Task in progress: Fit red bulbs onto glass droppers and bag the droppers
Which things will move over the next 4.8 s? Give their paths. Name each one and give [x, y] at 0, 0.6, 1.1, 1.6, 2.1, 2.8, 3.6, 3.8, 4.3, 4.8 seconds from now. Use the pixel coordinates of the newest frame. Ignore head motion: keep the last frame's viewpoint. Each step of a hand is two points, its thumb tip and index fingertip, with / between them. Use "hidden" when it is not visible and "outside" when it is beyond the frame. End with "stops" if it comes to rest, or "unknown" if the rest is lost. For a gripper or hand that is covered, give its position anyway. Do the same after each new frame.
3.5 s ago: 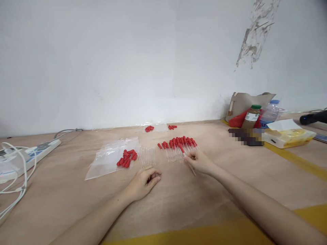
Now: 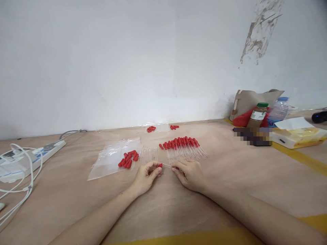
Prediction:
clear glass dropper tube: [169, 167] [172, 174] [170, 178] [186, 161] hidden hidden hidden hidden hidden hidden
red rubber bulb: [159, 165] [162, 177] [161, 179] [177, 149] [171, 144] hidden hidden hidden hidden hidden
clear glass dropper tube: hidden hidden hidden hidden hidden [153, 157] [183, 156] [181, 158] [177, 162] [169, 167]
red rubber bulb: hidden hidden hidden hidden hidden hidden [125, 153] [125, 154] [158, 165] [160, 166]
left hand: [162, 168]/[163, 167] [166, 177]/[167, 180] [166, 180]/[167, 180] [161, 177]/[162, 174] [162, 180]/[164, 179] [163, 180]/[164, 180] [127, 150]/[122, 153] [126, 150]/[124, 151] [160, 165]/[156, 164] [162, 169]/[162, 166]
right hand: [174, 168]/[172, 169] [177, 172]/[175, 174] [174, 175]/[174, 180] [183, 159]/[184, 165] [171, 147]/[173, 151] [156, 154]/[158, 152] [184, 159]/[181, 155] [183, 162]/[180, 159] [182, 165]/[178, 164] [177, 171]/[173, 171]

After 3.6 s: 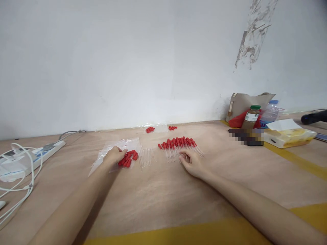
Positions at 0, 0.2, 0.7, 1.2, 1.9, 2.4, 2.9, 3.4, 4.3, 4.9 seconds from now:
clear glass dropper tube: [181, 155] [179, 158] [175, 161] [167, 165] [168, 171] [168, 174] [171, 173] hidden hidden hidden
red rubber bulb: [125, 152] [125, 153] [157, 163] [158, 165] [158, 172] [159, 175] [162, 167] [169, 144] hidden hidden
clear glass dropper tube: hidden hidden hidden hidden hidden hidden hidden hidden [151, 157] [176, 157]
left hand: [127, 150]/[122, 153] [126, 150]/[123, 151] [159, 163]/[155, 163] [161, 167]/[160, 165] [162, 173]/[164, 173] [164, 176]/[166, 177] [158, 171]/[163, 163] [159, 173]/[161, 173] [160, 173]/[162, 171] [135, 151]/[136, 149]
right hand: [181, 158]/[179, 155] [181, 161]/[178, 158] [180, 164]/[176, 163] [175, 169]/[171, 169] [174, 170]/[169, 172] [172, 173]/[172, 178] [174, 172]/[176, 178] [168, 147]/[171, 152] [154, 156]/[154, 152] [181, 160]/[182, 165]

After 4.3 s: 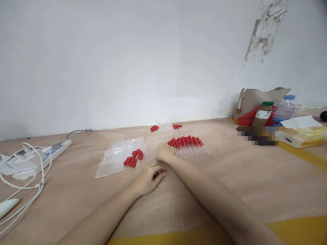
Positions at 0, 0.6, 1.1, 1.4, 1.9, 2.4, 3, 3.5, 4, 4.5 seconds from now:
clear glass dropper tube: [156, 156] [182, 157] [187, 161] [186, 161] [186, 160] [175, 162] [173, 170] [174, 173] [190, 159] hidden
red rubber bulb: hidden hidden [134, 152] [136, 151] [143, 152] [162, 163] [165, 173] [165, 174] [184, 145] [166, 144]
left hand: [166, 173]/[168, 171] [139, 150]/[141, 148] [140, 153]/[141, 151] [141, 153]/[142, 150] [147, 155]/[145, 154] [166, 166]/[165, 164] [167, 172]/[169, 174] [169, 175]/[171, 176] [165, 174]/[166, 174] [166, 175]/[168, 175]
right hand: [159, 155]/[159, 151] [187, 159]/[188, 165] [189, 161]/[190, 166] [189, 162]/[189, 167] [189, 162]/[189, 166] [180, 163]/[176, 164] [179, 168]/[174, 171] [176, 172]/[177, 179] [187, 155]/[186, 160] [166, 148]/[169, 148]

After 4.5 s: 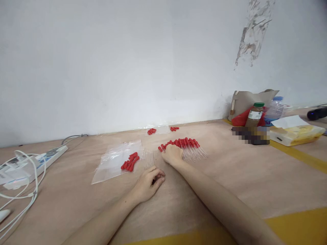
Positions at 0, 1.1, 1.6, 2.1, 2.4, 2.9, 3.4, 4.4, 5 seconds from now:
clear glass dropper tube: hidden [160, 158] [179, 154] [176, 163] [175, 162] [172, 168] [172, 168] [172, 178] [176, 164]
red rubber bulb: hidden hidden [137, 153] [142, 145] [151, 155] [160, 169] [163, 168] [162, 180] [168, 157]
clear plastic zip bags: [118, 161] [125, 159] stops
left hand: [164, 178]/[166, 178] [151, 153]/[151, 151] [141, 152]/[139, 152] [145, 143]/[143, 147] [152, 156]/[151, 151] [162, 171]/[158, 170] [164, 171]/[163, 167] [168, 180]/[170, 180] [152, 165]/[152, 156]
right hand: [164, 151]/[166, 151] [160, 154]/[164, 156] [185, 156]/[182, 155] [183, 165]/[179, 166] [181, 164]/[178, 164] [180, 168]/[176, 169] [179, 169]/[175, 170] [178, 177]/[179, 181] [180, 166]/[182, 172]

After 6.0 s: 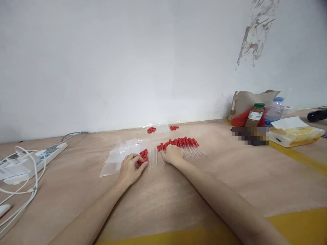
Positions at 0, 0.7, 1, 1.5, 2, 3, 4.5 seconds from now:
clear glass dropper tube: hidden [154, 156] [154, 157] [171, 162] [169, 169] [169, 173] hidden
red rubber bulb: [141, 162] [145, 156] [145, 156] [160, 169] [159, 168] [162, 173] hidden
left hand: [146, 162]/[144, 163] [144, 159]/[145, 159] [143, 159]/[146, 153] [162, 170]/[163, 170] [161, 170]/[162, 170] [161, 175]/[165, 173] [137, 159]/[135, 161]
right hand: [162, 151]/[167, 152] [155, 157]/[158, 153] [155, 154]/[157, 154] [179, 166]/[174, 166] [176, 172]/[172, 173] [173, 174]/[174, 179] [144, 164]/[149, 165]

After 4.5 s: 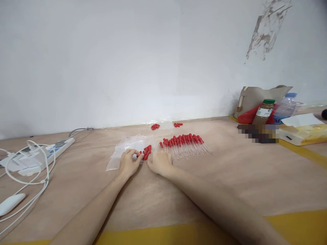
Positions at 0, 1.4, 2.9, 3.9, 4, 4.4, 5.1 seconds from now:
clear glass dropper tube: [151, 157] [173, 163] [172, 169] [169, 153] [169, 154] hidden hidden
red rubber bulb: [139, 154] [160, 166] [164, 168] [168, 144] [169, 144] hidden hidden
left hand: [142, 154]/[140, 156] [162, 166]/[162, 167] [167, 170]/[169, 170] [145, 156]/[146, 154] [145, 156]/[146, 154] [141, 153]/[142, 153] [142, 155]/[143, 156]
right hand: [149, 160]/[154, 160] [178, 163]/[179, 166] [175, 168]/[176, 173] [170, 149]/[172, 153] [169, 149]/[173, 152] [161, 150]/[164, 150] [165, 150]/[167, 151]

